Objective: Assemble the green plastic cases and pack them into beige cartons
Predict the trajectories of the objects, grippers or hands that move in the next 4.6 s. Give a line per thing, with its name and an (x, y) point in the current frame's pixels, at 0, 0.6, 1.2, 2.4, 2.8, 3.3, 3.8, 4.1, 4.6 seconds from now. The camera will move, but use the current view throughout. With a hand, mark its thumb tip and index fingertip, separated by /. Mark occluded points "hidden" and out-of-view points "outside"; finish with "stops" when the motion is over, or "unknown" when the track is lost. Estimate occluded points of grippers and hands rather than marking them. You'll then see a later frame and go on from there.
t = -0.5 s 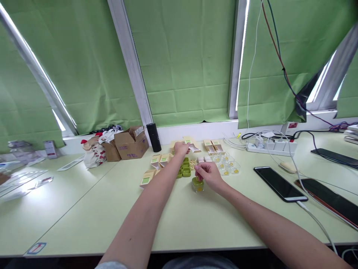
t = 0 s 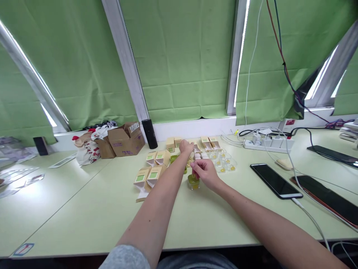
green plastic case: (193, 180) (193, 180) (193, 180) (191, 172) (187, 165) (188, 163) (191, 161) (189, 162) (187, 163)
clear plastic cup: (194, 186) (194, 186) (194, 186) (192, 179) (189, 172) (193, 164) (194, 162) (193, 164) (190, 168)
right hand: (188, 163)/(194, 175) (189, 162)/(194, 173) (195, 156)/(197, 165) (196, 165)/(192, 160) (191, 168)/(189, 162) (195, 162)/(194, 158) (196, 160)/(196, 157) (194, 162)/(195, 156) (187, 170)/(193, 154)

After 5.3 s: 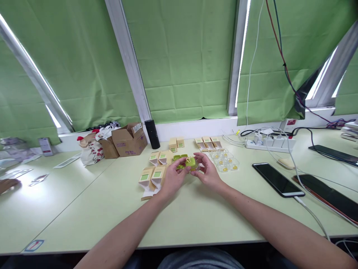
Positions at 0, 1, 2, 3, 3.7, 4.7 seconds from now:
green plastic case: (191, 163) (189, 167) (183, 164) (177, 159) (179, 159) (183, 161)
clear plastic cup: (193, 168) hidden (192, 168) (221, 164) (238, 172) (240, 172)
left hand: (191, 165)/(189, 159) (185, 165)/(188, 165) (179, 159)/(179, 160) (177, 157)/(175, 160) (178, 158)/(176, 160) (182, 162)/(181, 162)
right hand: (191, 172)/(194, 156) (190, 176)/(189, 160) (192, 173)/(191, 160) (217, 162)/(217, 165) (246, 174)/(244, 179) (199, 165)/(190, 158)

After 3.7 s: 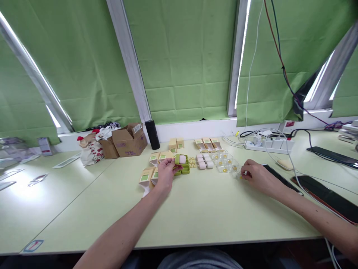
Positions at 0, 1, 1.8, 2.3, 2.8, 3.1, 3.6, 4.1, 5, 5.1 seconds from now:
green plastic case: (179, 160) (183, 161) (193, 160) (194, 161) (192, 163) (190, 165) (191, 164) (189, 164) hidden hidden
white plastic insert: (183, 159) (185, 160) hidden hidden (196, 160) (193, 164) (192, 166) stops
left hand: (178, 158)/(176, 161) (182, 163)/(181, 163) (184, 160)/(182, 167) (186, 161)/(184, 166) (187, 162)/(184, 161) (189, 164)/(187, 160) (191, 166)/(189, 161) (191, 167)/(190, 160) (187, 167)/(190, 162) (187, 167)/(190, 162)
right hand: (245, 174)/(243, 179) (199, 165)/(190, 158) (197, 157)/(196, 160) (197, 157)/(194, 161) (194, 161)/(196, 160) (189, 169)/(195, 162) (190, 171)/(191, 163) (193, 169)/(187, 162) stops

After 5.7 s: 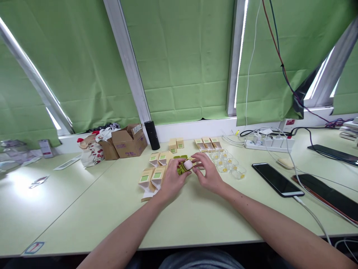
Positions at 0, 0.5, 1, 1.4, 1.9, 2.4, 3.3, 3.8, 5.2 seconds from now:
white plastic insert: (188, 164) (193, 165) (192, 166) (190, 167) (191, 165) (192, 164) (199, 155) (200, 155) (209, 166)
left hand: (189, 171)/(186, 162) (188, 170)/(189, 162) (189, 166)/(190, 160) (188, 167)/(191, 162) (188, 166)/(190, 161) (192, 171)/(192, 161) (184, 166)/(181, 155) stops
right hand: (195, 169)/(189, 159) (193, 169)/(191, 162) (192, 170)/(187, 161) (193, 169)/(187, 163) (194, 168)/(188, 162) (193, 168)/(189, 163) (201, 154)/(198, 153) (200, 155)/(199, 151) (216, 167)/(209, 166)

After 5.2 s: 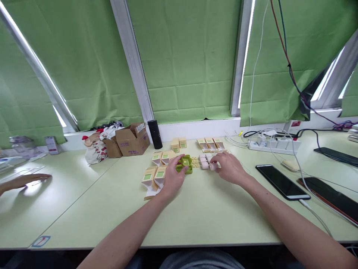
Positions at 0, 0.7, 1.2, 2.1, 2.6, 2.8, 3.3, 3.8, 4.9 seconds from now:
green plastic case: (186, 161) (187, 161) (187, 160) (191, 162) (196, 165) (196, 164) (198, 165) (198, 165) (196, 168)
left hand: (186, 166)/(185, 155) (187, 166)/(185, 155) (187, 166)/(186, 156) (193, 164)/(191, 162) (195, 165)/(190, 161) (195, 166)/(190, 162) (194, 168)/(192, 162) (192, 168)/(193, 165) (192, 169)/(191, 171)
right hand: (220, 168)/(212, 166) (222, 170)/(216, 169) (221, 167)/(215, 163) (193, 168)/(193, 159) (195, 171)/(197, 161) (196, 171)/(197, 161) (197, 172)/(196, 161) (197, 173)/(195, 161) (195, 175)/(192, 164)

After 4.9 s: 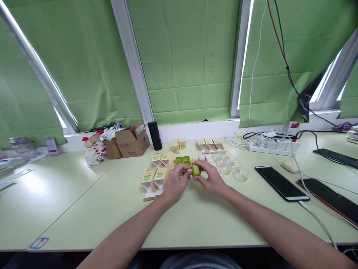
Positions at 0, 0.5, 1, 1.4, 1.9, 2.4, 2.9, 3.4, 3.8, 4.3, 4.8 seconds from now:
green plastic case: (195, 170) (195, 165) (194, 167) (192, 167) (190, 170) (191, 171) (191, 170) (191, 169) (191, 169) (191, 169) (184, 162)
left hand: (191, 170)/(190, 173) (192, 170)/(191, 164) (193, 172)/(193, 160) (192, 172)/(192, 162) (193, 174)/(194, 163) (195, 175)/(196, 165) (194, 174)/(195, 164) (193, 173)/(195, 163) (193, 173)/(194, 163) (193, 173)/(194, 163) (184, 166)/(184, 157)
right hand: (194, 176)/(191, 165) (196, 168)/(193, 160) (200, 172)/(192, 158) (199, 171)/(192, 160) (199, 169)/(193, 168) (199, 168)/(196, 171) (200, 168)/(197, 172) (199, 168)/(197, 173) (199, 168)/(197, 173) (199, 168)/(197, 173) (201, 166)/(198, 170)

